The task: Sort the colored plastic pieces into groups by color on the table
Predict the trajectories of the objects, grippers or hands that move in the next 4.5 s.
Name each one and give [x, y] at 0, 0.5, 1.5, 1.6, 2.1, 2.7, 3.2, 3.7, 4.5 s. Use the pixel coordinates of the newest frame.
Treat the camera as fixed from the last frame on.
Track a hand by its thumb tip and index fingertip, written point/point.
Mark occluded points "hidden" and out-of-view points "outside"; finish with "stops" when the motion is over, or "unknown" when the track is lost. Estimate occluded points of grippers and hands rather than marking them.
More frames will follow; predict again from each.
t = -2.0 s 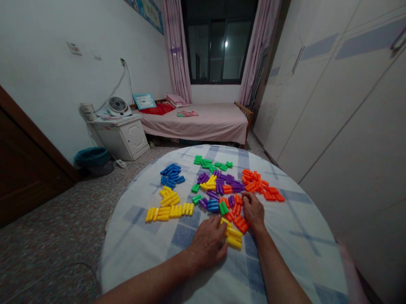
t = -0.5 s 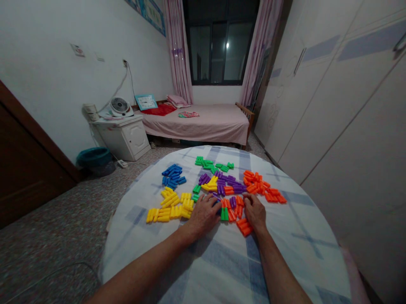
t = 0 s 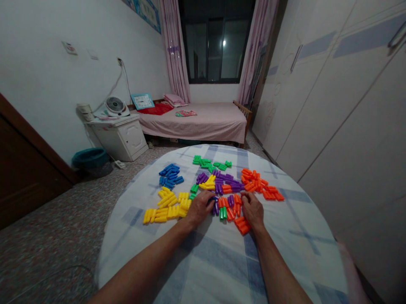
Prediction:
green plastic piece: [192, 197] [192, 197] hidden hidden hidden hidden hidden hidden [215, 205]
green plastic piece: [194, 189] [194, 189] hidden hidden hidden hidden hidden hidden [217, 201]
green plastic piece: [223, 213] [223, 213] [223, 213] [223, 213] [225, 212] [227, 212] [226, 212] [227, 211] [227, 199]
left hand: [214, 200]/[218, 196] [183, 172]/[185, 170] [198, 193]/[202, 189] [197, 190]/[201, 186] [226, 212]/[230, 207] [223, 212]/[233, 210] [226, 214]/[231, 213] [226, 213]/[230, 210] [221, 196]/[221, 195]

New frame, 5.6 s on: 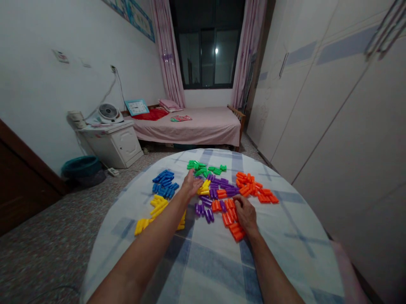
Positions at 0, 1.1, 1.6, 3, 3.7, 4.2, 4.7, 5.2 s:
bunch of orange plastic pieces: [232, 212] [231, 208] [241, 215] [253, 206] [252, 206] [252, 206] hidden hidden
orange plastic piece: [237, 231] [237, 231] [237, 231] [237, 231] [246, 215] [246, 214] hidden hidden
orange plastic piece: [226, 220] [226, 220] [226, 220] [226, 220] [226, 220] [228, 216] [248, 210] [246, 212]
left hand: [196, 168]/[200, 170] [209, 210]/[210, 202] [206, 206]/[209, 202] stops
right hand: [237, 201]/[232, 199] [230, 206]/[228, 202] [243, 201]/[239, 200] [256, 218]/[256, 211] [244, 219]/[246, 208] [229, 225]/[225, 220] [243, 221]/[240, 216] [224, 210]/[221, 200]

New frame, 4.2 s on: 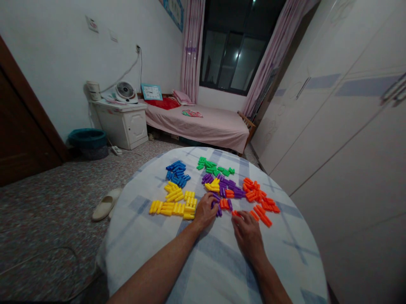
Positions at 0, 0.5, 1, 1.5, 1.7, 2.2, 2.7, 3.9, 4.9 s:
orange plastic piece: [237, 215] [255, 213] [255, 214] [255, 214] [255, 214] [255, 214] hidden hidden hidden
orange plastic piece: [229, 193] [229, 193] [229, 193] [229, 193] [228, 194] [231, 204] hidden hidden hidden
left hand: [216, 203]/[219, 202] [216, 203]/[219, 202] [215, 202]/[219, 201] [220, 203]/[220, 201] [226, 210]/[224, 201] [223, 216]/[225, 202] [222, 211]/[222, 202] [216, 203]/[218, 196] [214, 200]/[214, 191]
right hand: [236, 222]/[232, 218] [248, 222]/[245, 217] [232, 209]/[230, 200] [227, 206]/[227, 197] [222, 203]/[227, 188] [227, 206]/[226, 198] [242, 214]/[239, 210] [231, 191]/[228, 186] [218, 181]/[216, 178]

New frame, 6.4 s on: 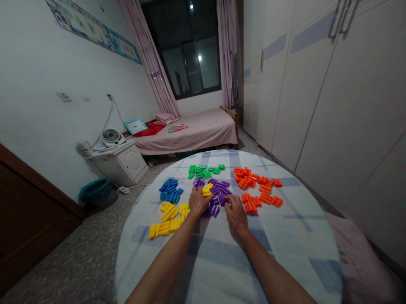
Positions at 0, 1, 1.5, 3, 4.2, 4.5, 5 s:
cluster of yellow plastic pieces: [207, 190] [175, 204] [156, 212] hidden hidden hidden hidden
yellow plastic piece: hidden [208, 191] [208, 191] [165, 205] [169, 203] [172, 201] [167, 209]

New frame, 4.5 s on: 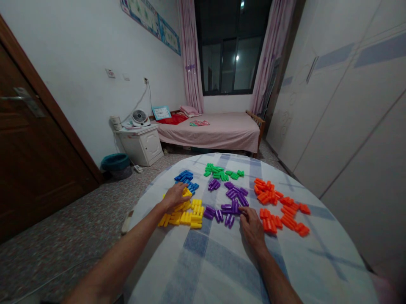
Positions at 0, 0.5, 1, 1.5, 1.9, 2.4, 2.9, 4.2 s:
yellow plastic piece: [187, 193] [181, 200] stops
purple plastic piece: hidden hidden hidden [157, 204] [158, 198] [215, 223] [220, 209] hidden
small yellow plastic piece: hidden hidden hidden [165, 198] [169, 191] [227, 219] [251, 215] [172, 212]
left hand: [188, 197]/[188, 187] [184, 201]/[185, 190] [166, 204]/[161, 200] [161, 208]/[161, 202] [161, 203]/[162, 194] [212, 229]/[217, 217] [222, 217]/[222, 202] [174, 215]/[175, 207]
right hand: [243, 215]/[239, 210] [243, 216]/[238, 209] [243, 215]/[239, 209] [243, 215]/[238, 210] [243, 215]/[238, 210] [231, 218]/[230, 204] [245, 209]/[244, 203] [227, 219]/[223, 222]

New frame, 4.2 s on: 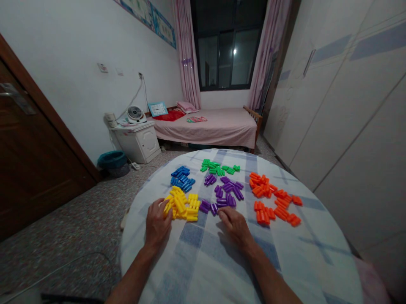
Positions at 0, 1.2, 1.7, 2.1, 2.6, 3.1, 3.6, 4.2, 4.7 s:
bunch of purple plastic pieces: [210, 180] [212, 179] [215, 187] [213, 187] stops
purple plastic piece: hidden hidden hidden hidden hidden hidden hidden [226, 191] [224, 200]
left hand: [171, 209]/[171, 201] [214, 180]/[212, 176] [215, 177]/[215, 181] [234, 185]/[232, 185] [245, 192]/[244, 192] unknown
right hand: [222, 212]/[218, 215] [234, 207]/[230, 199] [237, 204]/[233, 198] [240, 204]/[236, 198] [241, 203]/[237, 198] [235, 205]/[241, 192] [237, 207]/[236, 197] [238, 207]/[237, 198] [231, 206]/[230, 198]

